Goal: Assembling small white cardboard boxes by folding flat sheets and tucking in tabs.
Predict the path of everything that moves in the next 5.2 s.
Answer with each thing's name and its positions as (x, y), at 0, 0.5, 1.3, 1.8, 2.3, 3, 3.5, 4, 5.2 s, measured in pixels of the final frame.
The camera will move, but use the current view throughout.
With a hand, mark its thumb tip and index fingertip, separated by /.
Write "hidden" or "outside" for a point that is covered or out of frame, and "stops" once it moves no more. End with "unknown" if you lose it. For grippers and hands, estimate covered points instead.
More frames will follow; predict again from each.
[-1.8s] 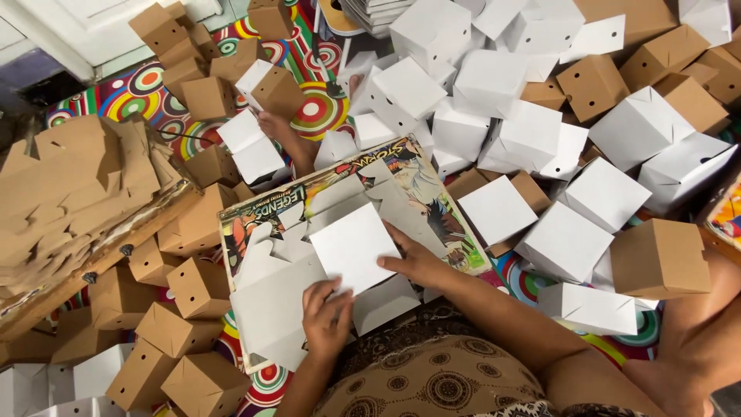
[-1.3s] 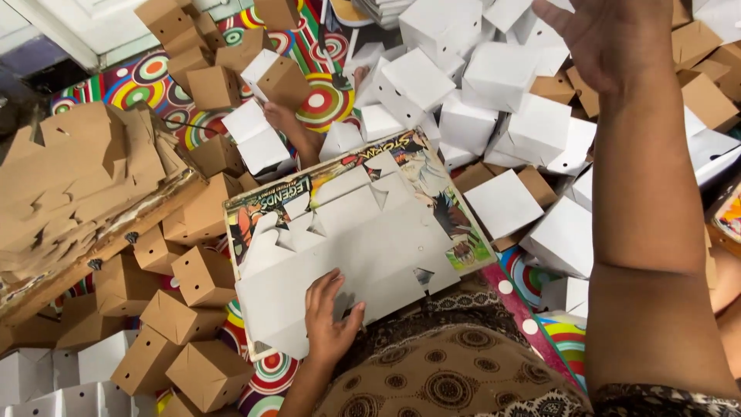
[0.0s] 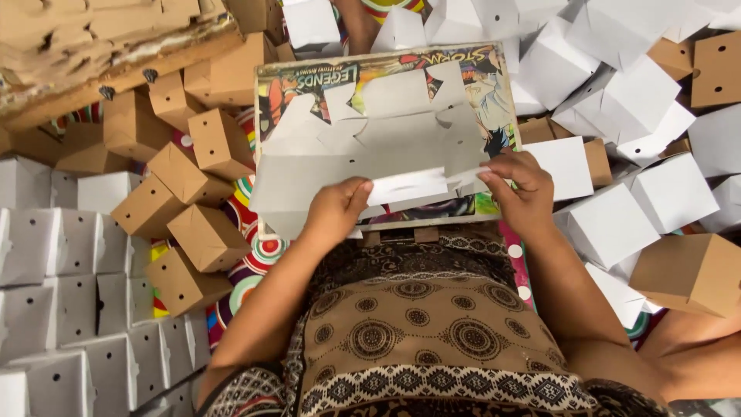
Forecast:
white cardboard box blank: (376, 168) (349, 169) (349, 145) (351, 140) (356, 144) (414, 147) (413, 149) (430, 136) (443, 118)
left hand: (366, 184)/(374, 190) (378, 179)/(388, 192) (354, 118)/(361, 111) (346, 136)/(343, 138) (401, 168)/(393, 158) (383, 214)/(393, 193) (389, 209)/(393, 201) (383, 185)/(400, 173) (379, 171)/(418, 139)
right hand: (481, 170)/(481, 165) (438, 175)/(434, 179) (447, 181)/(448, 163) (417, 179)/(409, 168) (418, 161)/(408, 155) (457, 92)/(449, 83) (468, 227)/(453, 211) (468, 161)/(464, 157) (474, 125)/(473, 122)

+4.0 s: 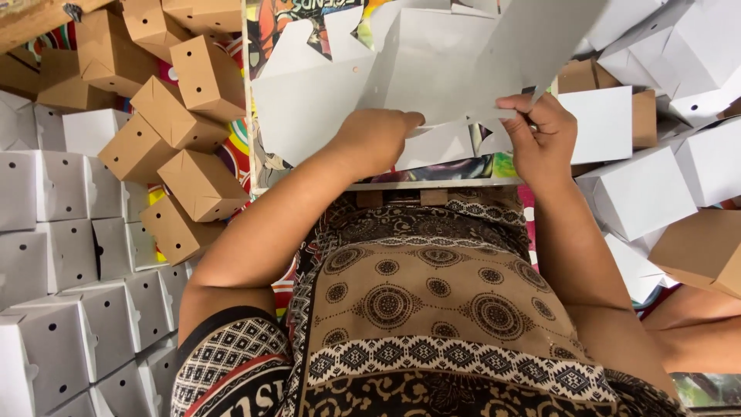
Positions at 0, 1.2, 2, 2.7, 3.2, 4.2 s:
white cardboard box blank: (463, 75) (478, 54) (471, 46) (434, 58) (433, 61) (411, 55)
left hand: (397, 136)/(417, 122) (396, 119)/(443, 81) (410, 116)/(407, 127) (434, 105)/(430, 115) (439, 105)/(430, 107) (437, 92)/(436, 91)
right hand: (500, 110)/(495, 105) (515, 64)/(515, 60) (495, 108)/(502, 115) (468, 111)/(472, 122) (476, 89)/(477, 84) (467, 112)/(468, 121)

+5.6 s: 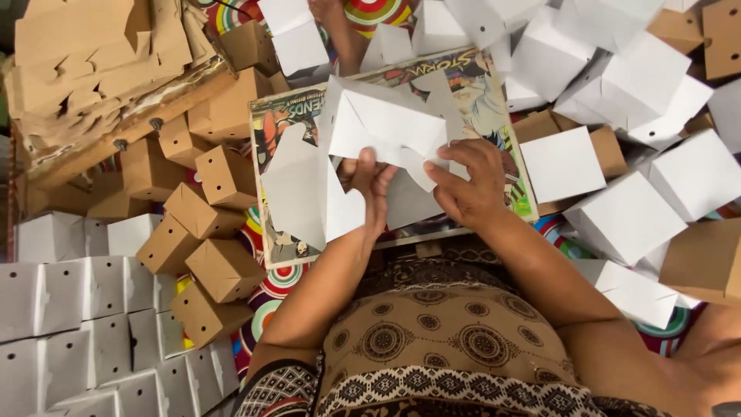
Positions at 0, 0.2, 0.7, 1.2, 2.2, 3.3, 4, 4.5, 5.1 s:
white cardboard box blank: (373, 137) (366, 148) (374, 137) (370, 152) (398, 156) (372, 134) (354, 153) (362, 192) (396, 171)
left hand: (362, 153)/(354, 164) (377, 184)/(370, 160) (406, 168)/(402, 183) (447, 186)/(427, 171) (358, 190)/(354, 184) (366, 136)/(367, 141) (387, 155)/(384, 165) (407, 179)/(399, 186) (381, 233)/(371, 226)
right hand: (438, 173)/(423, 166) (430, 174)/(422, 169) (429, 162)/(428, 150) (430, 177)/(436, 177) (473, 181)/(470, 178) (421, 176)/(409, 164) (408, 162)/(394, 155) (408, 187)/(414, 155) (449, 184)/(460, 182)

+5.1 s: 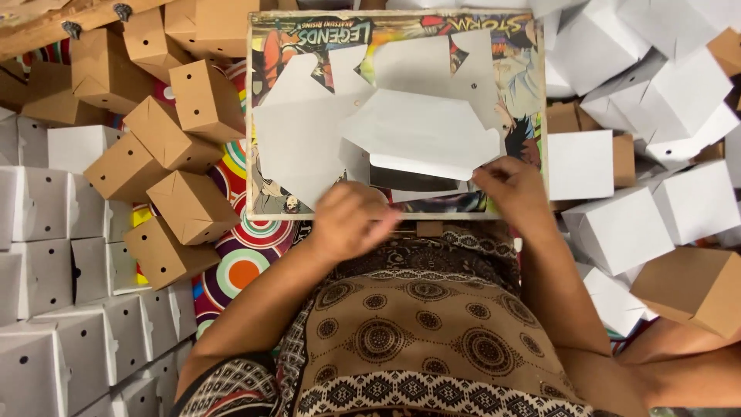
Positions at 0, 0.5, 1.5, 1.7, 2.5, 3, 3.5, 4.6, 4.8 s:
left hand: (397, 207)/(388, 196) (377, 141)/(373, 114) (369, 127)/(366, 117) (366, 131)/(369, 122) (368, 140)/(368, 117) (370, 127)/(374, 108) (363, 132)/(368, 106) (381, 188)/(372, 119) (382, 171)/(389, 144)
right hand: (474, 171)/(482, 171) (483, 138)/(477, 122) (462, 149)/(466, 142) (462, 149)/(461, 142) (456, 146)/(460, 147) (456, 145)/(456, 147) (454, 146)/(452, 146) (445, 182)/(460, 114) (444, 167)/(437, 142)

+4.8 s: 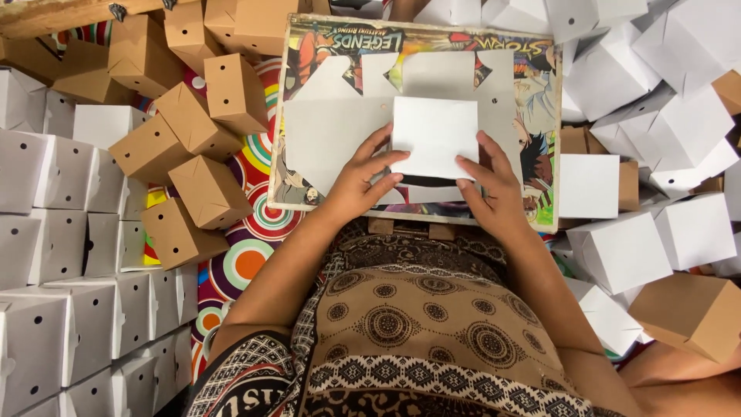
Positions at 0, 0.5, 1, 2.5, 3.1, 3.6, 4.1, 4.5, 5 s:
white cardboard box blank: (434, 141) (432, 158) hidden hidden hidden hidden hidden hidden hidden
white cardboard box blank: (388, 133) (388, 133) (388, 133) (384, 132) (386, 132) (391, 158) (384, 163) (369, 166) (387, 130)
left hand: (400, 178)/(410, 153) (393, 183)/(396, 160) (416, 206)/(418, 169) (417, 230)/(428, 187) (400, 223)/(415, 197) (404, 197)/(406, 196) (424, 183)/(428, 187) (437, 203)/(442, 196) (399, 98)/(405, 89)
right hand: (460, 180)/(456, 156) (462, 172)/(475, 139) outside (475, 227)/(484, 195) (475, 233)/(477, 202) (495, 214)/(505, 204) (465, 183)/(469, 186) (463, 195)/(444, 191) (456, 194)/(475, 172)

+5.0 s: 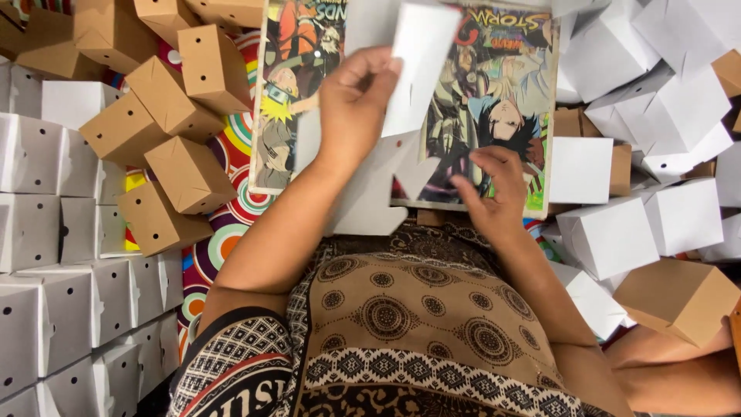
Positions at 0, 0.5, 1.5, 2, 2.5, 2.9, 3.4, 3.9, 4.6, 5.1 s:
white cardboard box blank: (382, 110) (400, 121) (466, 131) (458, 136) (479, 125) (500, 127) (465, 126) (431, 100) (423, 80) (420, 87)
left hand: (396, 76)/(402, 67) (402, 121)/(394, 117) (426, 210)/(444, 186) (400, 184)/(414, 175) (418, 183)/(430, 181) (435, 164)/(452, 164) (449, 164)/(458, 161) (443, 117)/(440, 113) (403, 82)/(400, 103) (428, 97)/(428, 119)
right hand: (453, 179)/(474, 157) (441, 168)/(437, 156) (501, 85)/(505, 73) (504, 95)/(506, 86) (496, 191)/(494, 178) (543, 154)/(542, 149) (491, 155)/(491, 160) (511, 145)/(502, 133) (463, 136)/(453, 130) (466, 123)/(454, 117)

